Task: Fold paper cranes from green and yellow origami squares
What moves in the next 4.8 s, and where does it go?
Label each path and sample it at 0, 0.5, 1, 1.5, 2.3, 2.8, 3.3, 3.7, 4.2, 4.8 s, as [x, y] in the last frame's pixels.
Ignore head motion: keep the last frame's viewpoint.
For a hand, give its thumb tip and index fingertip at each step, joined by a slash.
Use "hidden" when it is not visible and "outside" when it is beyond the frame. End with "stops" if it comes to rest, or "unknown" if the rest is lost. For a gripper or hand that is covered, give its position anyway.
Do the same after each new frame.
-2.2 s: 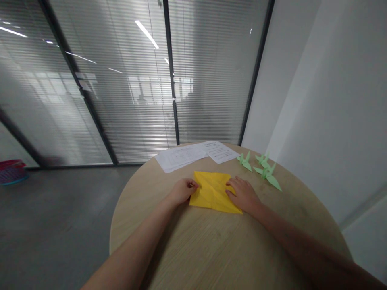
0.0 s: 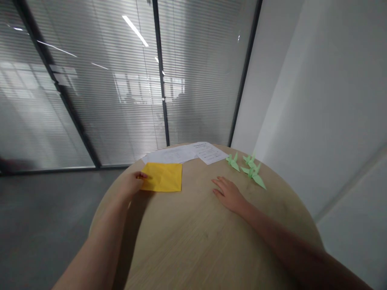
large green paper crane: [253, 174] [253, 174] [253, 174] [252, 175] [227, 175] [214, 185] [211, 187] [207, 196] [207, 198] [207, 189]
right hand: [215, 190]/[212, 181] [252, 163]/[248, 157] [260, 167]/[259, 162] [255, 168]/[252, 167] [236, 179]/[231, 179] [226, 189]/[220, 189] [223, 192]/[216, 193] [217, 191]/[213, 193] [212, 194]/[214, 198] [217, 187]/[219, 191]

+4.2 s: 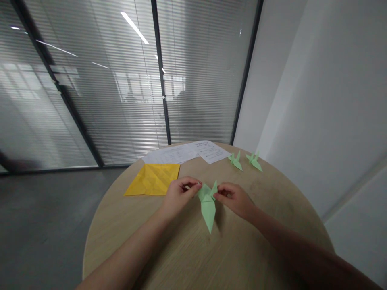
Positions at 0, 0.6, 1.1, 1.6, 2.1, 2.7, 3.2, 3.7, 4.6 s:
large green paper crane: [208, 201] [208, 191] [202, 184] [204, 184] [211, 190] [212, 185] [209, 192] [204, 188] [204, 189]
left hand: [201, 186]/[201, 187] [199, 185]/[200, 187] [195, 180]/[193, 179] [198, 185]/[195, 184] [206, 195]/[210, 197] [205, 191]/[206, 187] [204, 192]/[202, 191] [199, 179]/[194, 179] [204, 186]/[196, 188]
right hand: [213, 194]/[216, 198] [219, 187]/[221, 191] [217, 189]/[220, 193] [214, 193]/[211, 188] [213, 192]/[213, 190] [214, 191]/[214, 195] [214, 192]/[211, 194] [213, 195]/[212, 195] [221, 197]/[210, 199]

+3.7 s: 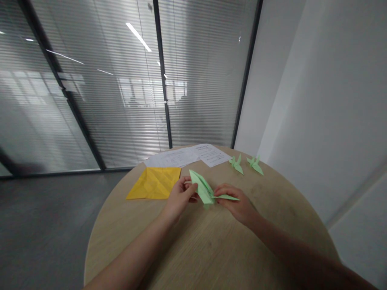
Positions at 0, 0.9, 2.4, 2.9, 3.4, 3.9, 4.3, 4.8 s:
left hand: [200, 183]/[195, 183] [206, 190]/[198, 192] [205, 201]/[206, 191] [204, 199]/[202, 195] [205, 193]/[199, 174] [208, 196]/[204, 198] [210, 199]/[206, 203] [206, 198]/[199, 195]
right hand: [215, 199]/[214, 199] [222, 201]/[212, 203] [211, 202]/[206, 192] [209, 204]/[205, 190] [213, 197]/[213, 179] [210, 198]/[206, 192] stops

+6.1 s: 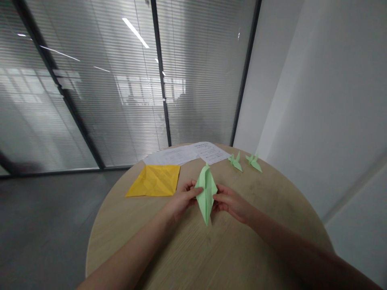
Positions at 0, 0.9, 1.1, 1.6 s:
large green paper crane: [206, 193] [207, 199] [206, 201] [203, 210]
right hand: [210, 197]/[209, 194] [210, 195]/[210, 194] [208, 198]/[208, 196] [204, 207]/[206, 206]

